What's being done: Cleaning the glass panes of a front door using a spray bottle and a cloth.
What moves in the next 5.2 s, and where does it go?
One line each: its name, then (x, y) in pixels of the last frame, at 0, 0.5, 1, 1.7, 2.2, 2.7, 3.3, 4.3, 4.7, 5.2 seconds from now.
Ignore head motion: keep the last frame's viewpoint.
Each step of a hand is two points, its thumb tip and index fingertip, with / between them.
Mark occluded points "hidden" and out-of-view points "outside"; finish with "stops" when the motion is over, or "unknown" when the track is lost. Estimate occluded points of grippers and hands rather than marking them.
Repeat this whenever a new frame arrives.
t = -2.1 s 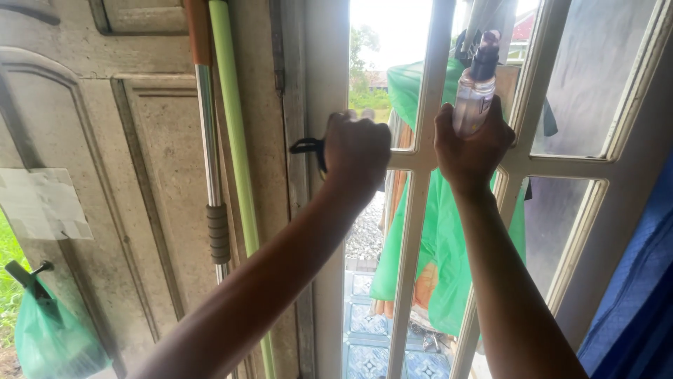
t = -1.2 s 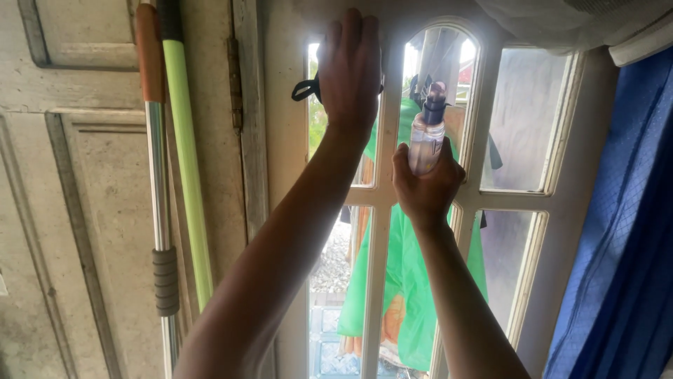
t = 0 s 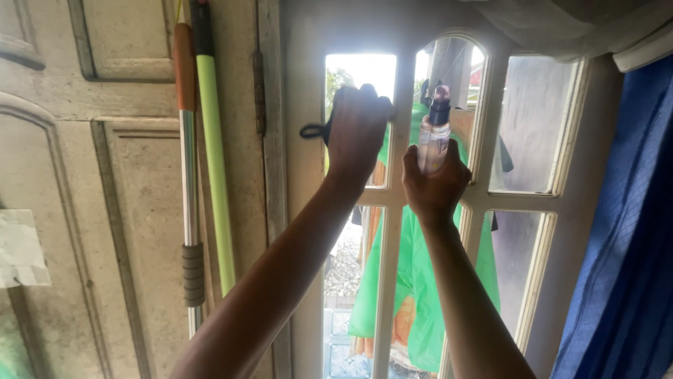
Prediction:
clear spray bottle: (434, 135) (436, 141) (436, 139) (435, 140) (440, 142) (447, 156) (352, 291) (287, 216) (301, 195) (304, 179)
olive cloth with dark trim: (339, 121) (315, 93) (298, 155) (338, 168) (310, 82) (303, 188) (359, 364) (365, 197) (346, 149) (343, 99)
left hand: (383, 113)/(389, 112) (344, 56)/(338, 32) (323, 141)/(315, 146) (383, 158)/(382, 157) (336, 56)/(340, 29) (325, 180)/(328, 187) (354, 330)/(363, 320) (310, 223)/(309, 209) (319, 176)/(311, 130) (313, 181)/(300, 129)
right hand: (413, 147)/(428, 143) (413, 153)/(428, 138) (412, 154)/(425, 141) (413, 156)/(427, 149) (414, 154)/(430, 135) (421, 167)/(433, 153) (353, 347)/(356, 311) (379, 194)/(389, 182) (329, 182)/(330, 148) (333, 117)/(331, 81)

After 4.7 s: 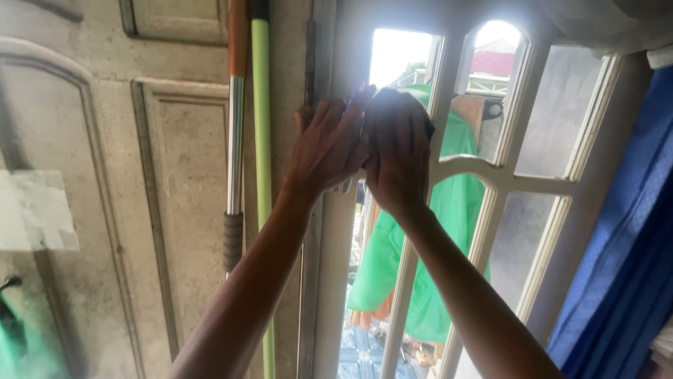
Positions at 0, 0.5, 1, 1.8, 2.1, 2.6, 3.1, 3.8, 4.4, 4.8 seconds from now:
clear spray bottle: (345, 158) (349, 142) (347, 148) (350, 143) (347, 145) (347, 148) (343, 149) (360, 148) (359, 167) (331, 171)
olive cloth with dark trim: (397, 114) (393, 63) (378, 177) (411, 56) (382, 127) (389, 52) (416, 87) (403, 53) (395, 175) (421, 173)
left hand: (364, 140)/(363, 90) (357, 145)/(353, 89) (357, 151)/(350, 97) (355, 144)/(353, 89) (357, 145)/(351, 91) (354, 148)/(354, 92) (349, 152)/(350, 95) (365, 150)/(366, 90) (368, 164)/(351, 111) (340, 168)/(329, 113)
right hand: (374, 147)/(381, 112) (378, 81)/(384, 42) (374, 177)/(362, 163) (405, 43)/(404, 31) (372, 148)/(369, 119) (382, 60)/(375, 38) (416, 87)/(424, 71) (399, 49)/(402, 26) (390, 174)/(387, 168) (411, 184)/(410, 162)

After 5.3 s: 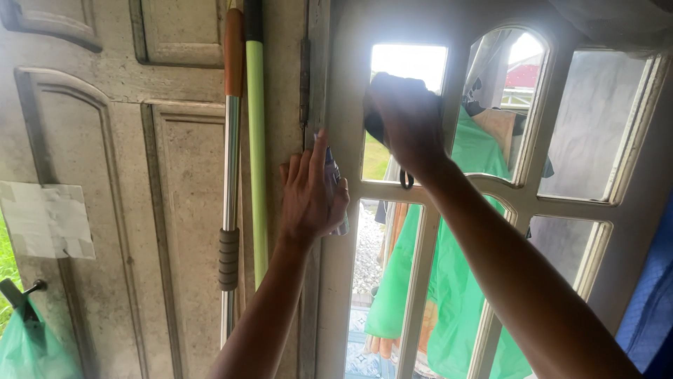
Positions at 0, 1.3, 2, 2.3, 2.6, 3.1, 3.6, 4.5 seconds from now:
clear spray bottle: (332, 181) (341, 174) (344, 170) (344, 170) (342, 169) (342, 173) stops
olive cloth with dark trim: (393, 103) (415, 84) (420, 129) (426, 92) (410, 194) (406, 207) (403, 176) (390, 117)
left hand: (341, 185)/(318, 132) (351, 171)/(333, 123) stops
right hand: (380, 106)/(375, 91) (410, 76)/(414, 58) (416, 124)/(414, 112) (439, 92)/(423, 73) (410, 196)/(403, 181) (396, 199)/(387, 190) (403, 173)/(394, 152) (384, 125)/(369, 101)

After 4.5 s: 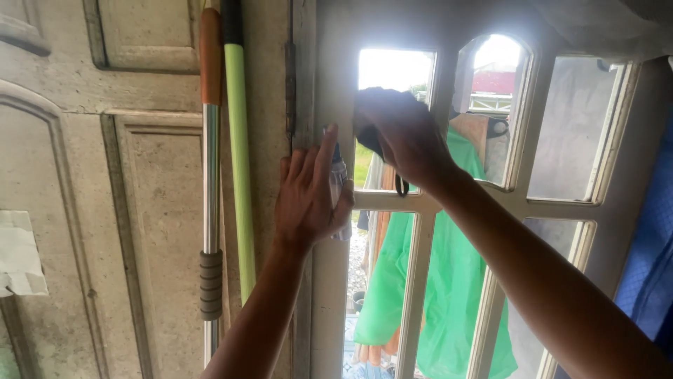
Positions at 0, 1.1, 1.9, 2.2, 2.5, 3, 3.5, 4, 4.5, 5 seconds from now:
clear spray bottle: (338, 183) (317, 215) (391, 338) (373, 348) (346, 362) (361, 341) (364, 154) (326, 147) (318, 155) (318, 151)
olive cloth with dark trim: (384, 118) (420, 233) (446, 363) outside (452, 373) (430, 374) (417, 166) (405, 82) (385, 195) (378, 88)
left hand: (344, 178)/(323, 127) (336, 206)/(303, 142) (425, 356)/(390, 272) (398, 354)/(374, 277) (378, 360)/(350, 297) (397, 342)/(363, 289) (383, 143)/(352, 132) (358, 133)/(343, 111) (347, 130)/(342, 119) (346, 128)/(336, 118)
right hand: (377, 126)/(362, 102) (429, 212)/(415, 195) (460, 348)/(461, 331) (475, 339)/(455, 314) (480, 342)/(464, 332) outside/(458, 340) (390, 201)/(407, 162) (376, 120)/(389, 63) (383, 215)/(368, 185) (384, 103)/(369, 85)

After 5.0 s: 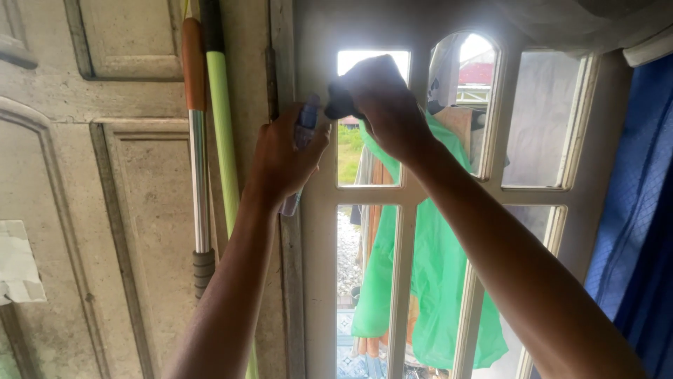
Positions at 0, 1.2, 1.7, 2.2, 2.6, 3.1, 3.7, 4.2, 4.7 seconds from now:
olive cloth with dark trim: (355, 89) (334, 66) (376, 107) (363, 72) (353, 131) (340, 98) (383, 74) (384, 109) (378, 46)
left hand: (325, 128)/(317, 119) (317, 130)/(310, 121) (320, 131)/(314, 130) (319, 127)/(313, 125) (316, 128)/(313, 130) (317, 123)/(312, 130) (317, 128)/(314, 134) (316, 128)/(313, 133) (315, 124)/(312, 127)
right hand: (362, 103)/(346, 87) (350, 72)/(345, 45) (386, 107)/(377, 96) (378, 75)/(366, 64) (350, 140)/(345, 129) (345, 101)/(342, 89) (394, 87)/(391, 63) (390, 123)/(396, 110) (383, 58)/(390, 41)

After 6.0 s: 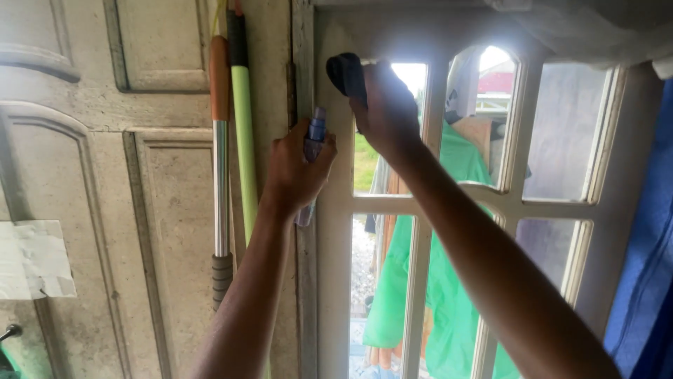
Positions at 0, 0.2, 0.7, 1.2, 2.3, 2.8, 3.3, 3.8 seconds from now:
clear spray bottle: (311, 160) (311, 163) (316, 182) outside outside outside outside (635, 356)
olive cloth with dark trim: (353, 80) (396, 79) (403, 186) outside outside outside outside outside
left hand: (330, 138)/(324, 143) (330, 140)/(326, 146) (337, 164)/(332, 167) outside outside outside outside outside
right hand: (357, 93)/(365, 72) (409, 86)/(413, 78) (394, 195)/(402, 187) outside outside outside outside (617, 341)/(632, 285)

